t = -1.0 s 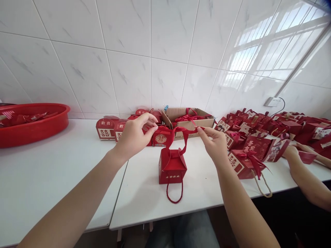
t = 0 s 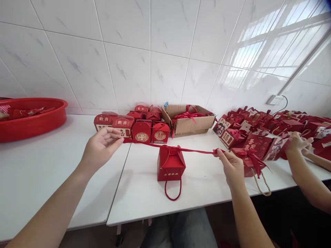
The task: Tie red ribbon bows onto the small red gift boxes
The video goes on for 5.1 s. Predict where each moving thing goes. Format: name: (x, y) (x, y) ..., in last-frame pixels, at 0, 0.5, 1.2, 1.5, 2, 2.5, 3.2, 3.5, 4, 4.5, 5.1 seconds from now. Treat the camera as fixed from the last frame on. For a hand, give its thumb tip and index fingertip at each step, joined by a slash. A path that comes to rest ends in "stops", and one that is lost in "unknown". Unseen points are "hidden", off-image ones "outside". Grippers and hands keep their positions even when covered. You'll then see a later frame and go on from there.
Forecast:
red satin ribbon: (171, 147) (171, 155) (171, 155) (170, 153) (176, 157) (181, 155) (179, 146) (179, 147) (177, 149) (174, 153) (173, 150)
left hand: (125, 139)/(118, 136) (117, 152)/(112, 152) (119, 154)/(116, 152) (122, 156)/(122, 147) (172, 158)/(165, 155) (170, 160)/(165, 159) (176, 145)/(171, 151) (171, 142)/(166, 148) (172, 143)/(166, 152) (161, 154)/(160, 152) (156, 152)/(155, 151)
right hand: (217, 150)/(214, 154) (224, 164)/(222, 168) (226, 165)/(224, 167) (214, 166)/(216, 161) (184, 163)/(187, 164) (189, 155)/(186, 155) (184, 145)/(178, 143) (185, 150)/(183, 147) (177, 152)/(175, 151) (173, 153)/(172, 157) (173, 150)/(171, 154)

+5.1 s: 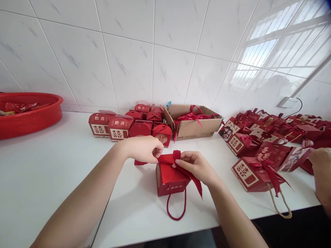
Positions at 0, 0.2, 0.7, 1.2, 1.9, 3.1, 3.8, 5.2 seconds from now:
small red gift box with cord handle: (172, 177) (172, 176) (172, 178) (169, 178) (172, 171) (172, 169) stops
red satin ribbon: (175, 158) (175, 158) (179, 161) (179, 158) (180, 155) (179, 154) (178, 152) (179, 151)
left hand: (155, 161)/(154, 160) (155, 158)/(159, 160) (176, 151)/(181, 160) (181, 144)/(190, 135) (181, 149)/(178, 150) (176, 155)/(174, 152) (176, 152)/(177, 151) (175, 151)/(176, 150)
right hand: (177, 160)/(174, 163) (176, 159)/(173, 163) (178, 163)/(177, 169) (174, 160)/(173, 167) (177, 152)/(175, 158) (174, 158)/(176, 154) (179, 154)/(175, 152) (178, 152)/(178, 150)

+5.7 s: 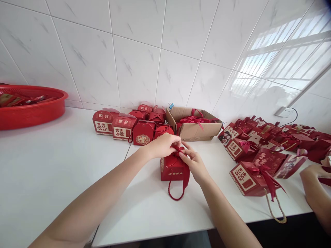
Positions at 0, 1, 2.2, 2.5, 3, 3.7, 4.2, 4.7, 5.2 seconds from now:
small red gift box with cord handle: (174, 167) (176, 172) (176, 174) (177, 171) (176, 173) (177, 175) stops
red satin ribbon: (179, 152) (177, 156) (180, 157) (179, 157) (177, 160) (175, 163) (177, 163) (178, 162) (176, 164)
left hand: (176, 150)/(178, 151) (172, 155)/(175, 158) (175, 156)/(179, 153) (175, 157)/(180, 152) (174, 155)/(177, 153) (172, 153)/(180, 151) (178, 159)/(180, 158) (184, 155)/(177, 159) (188, 157)/(175, 157)
right hand: (179, 152)/(175, 155) (185, 150)/(183, 149) (184, 162)/(181, 159) (188, 160)/(178, 158) (190, 163)/(174, 161) (192, 167)/(176, 170) (192, 167)/(177, 170) (191, 167)/(176, 170) (189, 168)/(175, 170)

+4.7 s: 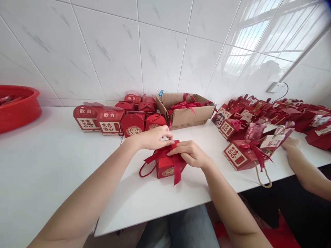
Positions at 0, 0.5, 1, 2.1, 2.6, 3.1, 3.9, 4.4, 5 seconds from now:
left hand: (175, 142)/(169, 147) (179, 143)/(167, 146) (179, 141)/(165, 142) (174, 147)/(159, 144) (174, 148)/(161, 145) (175, 148)/(160, 146) (176, 147)/(161, 146) (177, 149)/(161, 143) (173, 149)/(158, 143)
right hand: (183, 152)/(169, 158) (181, 154)/(167, 158) (183, 152)/(170, 157) (184, 147)/(186, 149) (182, 145)/(183, 141) (182, 145)/(178, 137) (181, 146)/(176, 142) (183, 148)/(178, 141) (185, 149)/(178, 140)

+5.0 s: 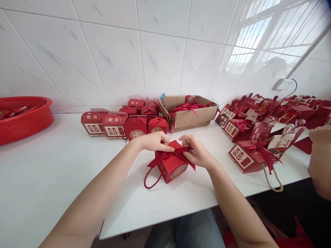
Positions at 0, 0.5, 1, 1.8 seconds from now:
left hand: (175, 152)/(159, 145) (172, 147)/(162, 149) (171, 147)/(158, 148) (176, 142)/(163, 143)
right hand: (187, 151)/(179, 142) (181, 148)/(178, 137) (186, 149)/(180, 136) (176, 147)/(188, 144)

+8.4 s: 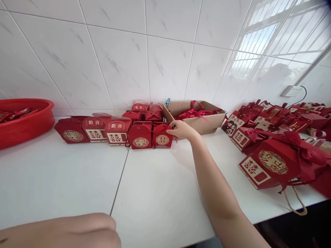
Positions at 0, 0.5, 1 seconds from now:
small red gift box with gold emblem: (163, 136) (178, 162) (182, 166)
right hand: (169, 132)/(169, 131) (185, 150)/(186, 150) (190, 157)/(195, 160)

